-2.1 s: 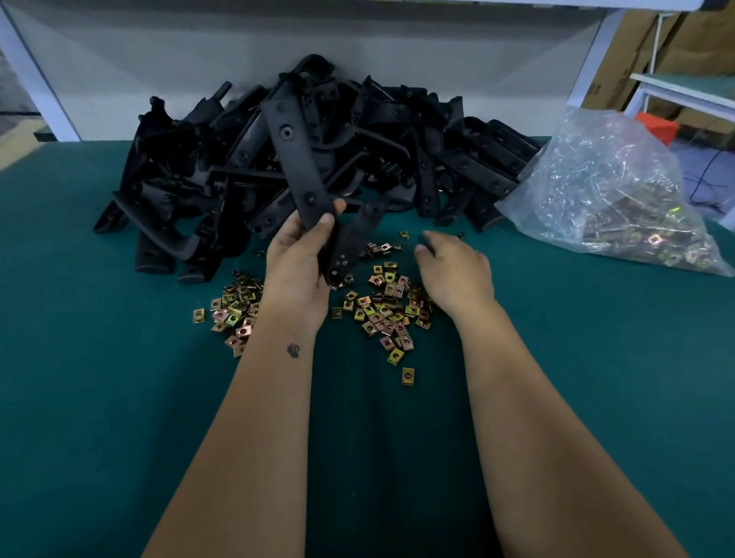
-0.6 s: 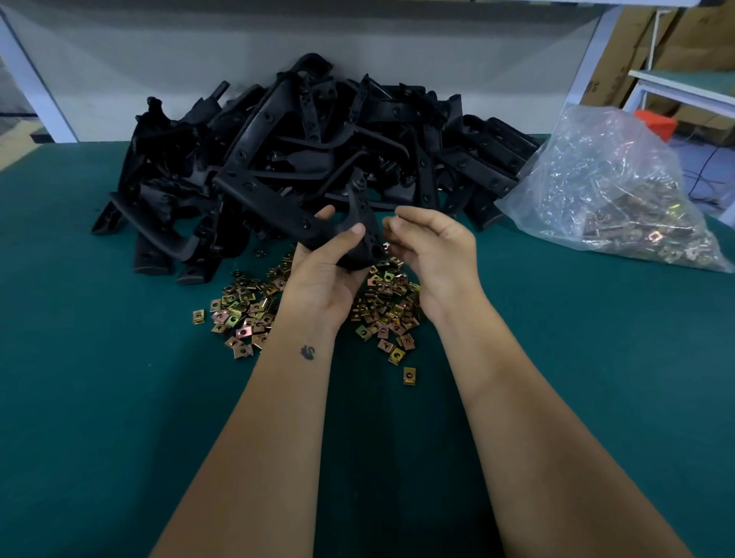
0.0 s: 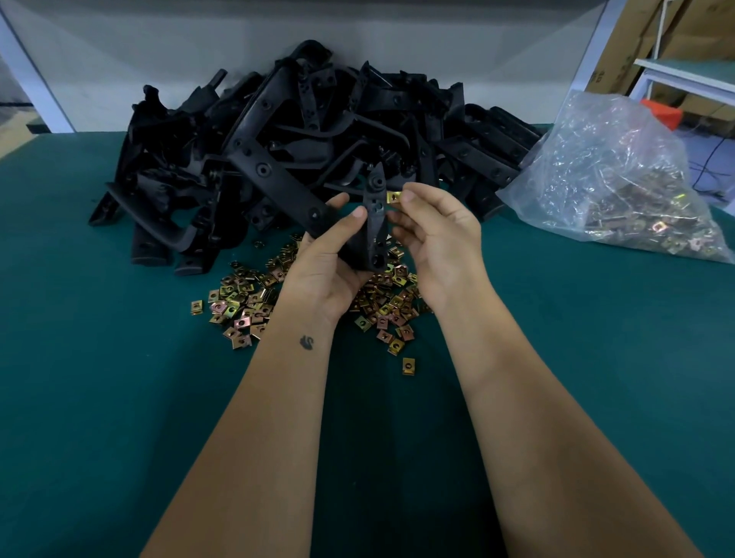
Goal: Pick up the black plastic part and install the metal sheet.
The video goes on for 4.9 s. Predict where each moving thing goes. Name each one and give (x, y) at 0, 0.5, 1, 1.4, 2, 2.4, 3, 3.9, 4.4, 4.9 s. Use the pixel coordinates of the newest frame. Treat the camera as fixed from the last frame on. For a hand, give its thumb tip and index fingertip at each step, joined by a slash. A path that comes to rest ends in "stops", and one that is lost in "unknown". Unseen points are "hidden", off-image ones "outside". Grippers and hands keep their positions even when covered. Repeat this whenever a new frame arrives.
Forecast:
black plastic bracket: (318, 219) (318, 218) (319, 217) (323, 219) (318, 216) (313, 214) (314, 215) (313, 220) (318, 219) (298, 227)
brass metal clip: (393, 197) (388, 208) (388, 207) (391, 209) (382, 224) hidden hidden (371, 197) (382, 210) (354, 200)
left hand: (368, 214)/(353, 199) (365, 215)/(350, 203) (367, 216)/(353, 204) (369, 216)/(360, 206) (366, 225)/(351, 212) (362, 209)/(352, 202) (366, 216)/(350, 211) (360, 216)/(361, 203) (368, 221)/(353, 216) (345, 216)/(332, 218)
right hand: (400, 200)/(402, 190) (391, 213)/(395, 190) (389, 212)/(406, 176) (393, 211)/(411, 176) (379, 231)/(413, 188) (376, 207)/(360, 204) (378, 213)/(381, 219) (353, 203)/(366, 228) (433, 208)/(431, 218) (404, 239)/(394, 248)

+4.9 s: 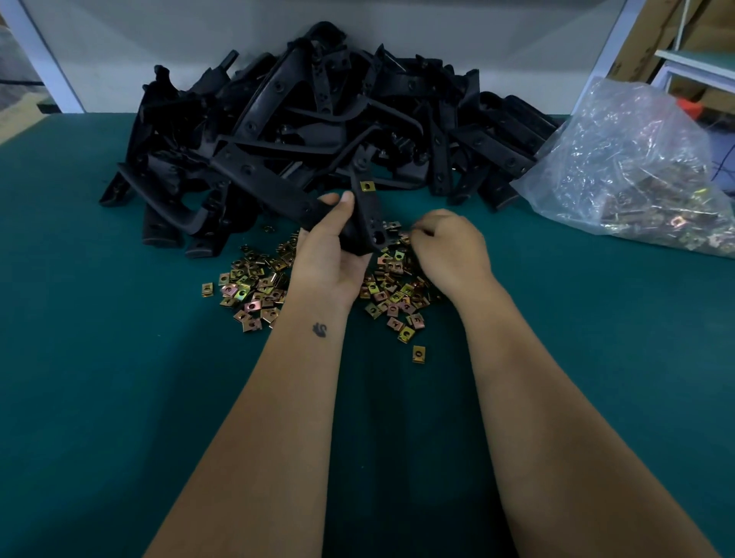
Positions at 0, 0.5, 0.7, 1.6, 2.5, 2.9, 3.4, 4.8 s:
black plastic bracket: (310, 212) (278, 215) (279, 216) (291, 210) (325, 190) (321, 191) (315, 186) (301, 191)
brass metal clip: (367, 185) (327, 176) (326, 175) (341, 173) hidden hidden hidden (379, 204)
brass metal clip: hidden hidden hidden (384, 202) (380, 202) (382, 203) (383, 196) (411, 188)
left hand: (357, 202)/(345, 203) (321, 192)/(315, 192) (321, 192)/(314, 194) (333, 199)/(327, 193) (357, 224)/(389, 204) (376, 199)/(392, 208) (377, 200)/(379, 193) (355, 198)/(364, 186)
right hand: (416, 228)/(405, 237) (369, 249)/(366, 241) (371, 248)/(364, 233) (376, 215)/(380, 187) (374, 215)/(385, 208) (373, 211)/(381, 205) (383, 203)/(391, 194) (418, 196)/(429, 187)

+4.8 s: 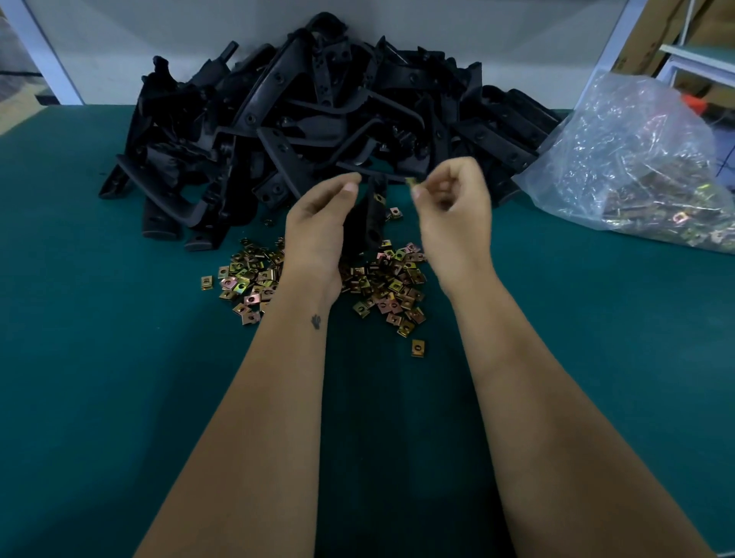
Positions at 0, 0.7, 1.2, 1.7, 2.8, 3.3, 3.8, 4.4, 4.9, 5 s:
black plastic bracket: (301, 184) (304, 193) (300, 192) (292, 193) (260, 183) (261, 180) (294, 169) (292, 173) (300, 168) (304, 170)
brass metal clip: (379, 198) (364, 178) (360, 169) hidden hidden hidden (363, 170) (357, 154) (364, 156) (370, 159)
copper-colored metal clip: hidden hidden hidden hidden hidden (375, 228) (384, 186) (380, 183) (378, 202) (378, 201)
left hand: (355, 191)/(364, 179) (336, 202)/(320, 153) (344, 193)/(316, 145) (324, 213)/(312, 155) (311, 217)/(342, 183) (307, 218)/(341, 185) (334, 208)/(352, 191) (342, 199)/(341, 176) (346, 202)/(345, 177) (350, 205)/(350, 180)
right hand: (418, 190)/(429, 181) (395, 230)/(396, 228) (382, 226)/(389, 201) (368, 237)/(357, 231) (397, 216)/(395, 198) (379, 233)/(370, 229) (387, 196)/(382, 177) (385, 201)/(378, 179) (378, 205)/(374, 203) (378, 204)/(376, 202)

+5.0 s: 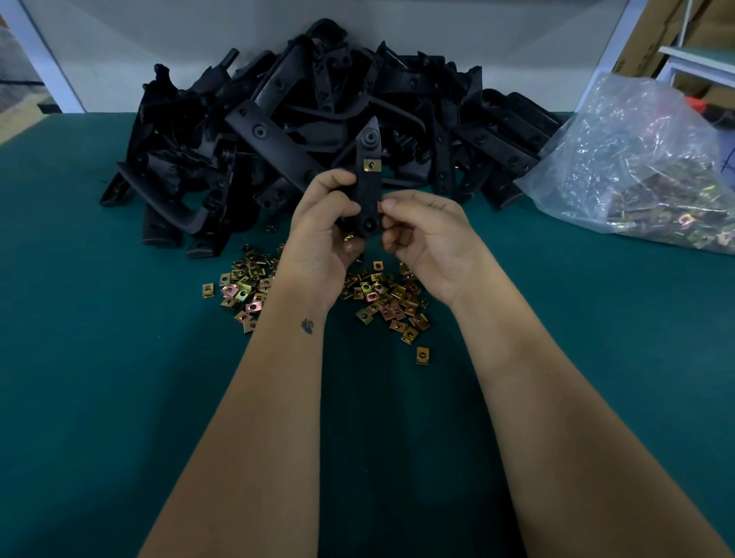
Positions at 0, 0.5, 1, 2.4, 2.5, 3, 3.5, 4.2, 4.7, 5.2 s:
black plastic bracket: (305, 176) (318, 186) (319, 187) (302, 189) (301, 189) (302, 189) (303, 189) (334, 190) (361, 195) (359, 196)
brass metal clip: (372, 164) (385, 169) (385, 173) (372, 163) (363, 156) (365, 148) (368, 150) (406, 177) (423, 168) (397, 137)
copper-colored metal clip: (380, 207) (393, 208) hidden (385, 200) (383, 192) (388, 184) (389, 187) hidden hidden (424, 162)
left hand: (352, 211)/(352, 186) (380, 214)/(375, 166) (380, 217)/(374, 167) (364, 206)/(362, 165) (359, 202)/(359, 161) (363, 203)/(358, 157) (366, 206)/(360, 160) (388, 224)/(400, 167) (357, 197)/(276, 165) (346, 192)/(331, 186)
right hand: (380, 209)/(378, 208) (386, 211)/(403, 226) (387, 215)/(399, 224) (398, 190)/(385, 197) (389, 189)/(382, 203) (368, 195)/(392, 191) (371, 193)/(394, 201) (388, 186)/(400, 188) (404, 186)/(406, 184) (383, 206)/(388, 192)

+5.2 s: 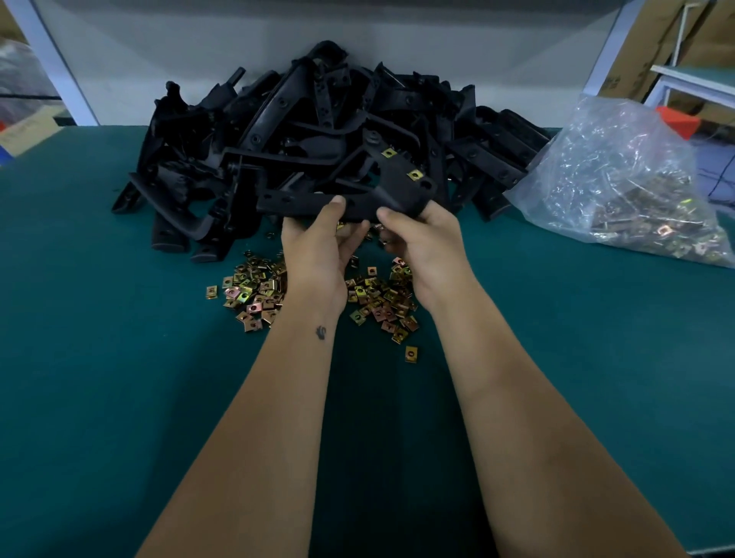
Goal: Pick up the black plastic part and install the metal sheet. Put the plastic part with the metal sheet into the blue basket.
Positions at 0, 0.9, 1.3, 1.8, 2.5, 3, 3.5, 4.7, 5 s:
black plastic bracket: (354, 206) outside outside hidden hidden hidden hidden hidden hidden
black plastic bracket: (435, 168) (435, 168) (435, 168) (435, 168) (435, 168) (438, 160) (448, 160) (412, 197) (420, 218)
left hand: (342, 202)/(329, 196) outside outside outside (364, 237)/(386, 233) (378, 236)/(400, 234) (379, 237)/(402, 233) (294, 185)/(374, 204) (348, 182)/(419, 230)
right hand: (376, 215)/(382, 202) outside outside unknown

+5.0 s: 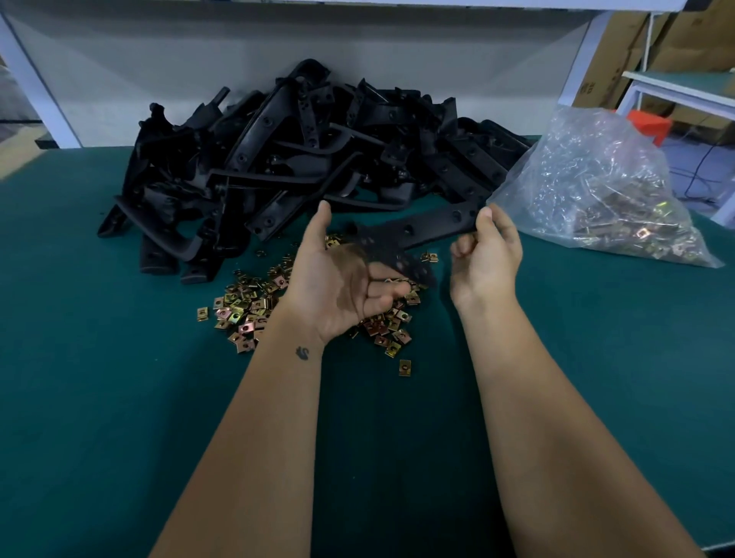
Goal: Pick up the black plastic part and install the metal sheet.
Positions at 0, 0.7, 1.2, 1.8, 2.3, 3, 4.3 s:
black plastic bracket: (408, 231) (302, 210) (297, 215) (309, 217) (313, 217) stops
copper-colored metal clip: hidden (402, 255) (401, 254) (384, 213) (390, 210) (389, 209) (371, 221)
left hand: (335, 200)/(407, 244) (350, 229)/(340, 205) (349, 226)/(339, 207) (356, 225)/(349, 205) (360, 227)/(353, 204) (354, 234)/(362, 205) (354, 216)/(343, 212)
right hand: (478, 214)/(480, 205) (416, 262)/(402, 261) (409, 255)/(401, 248) (387, 226)/(385, 210) (387, 223)/(392, 207) (390, 215)/(391, 213) (367, 223)/(370, 223)

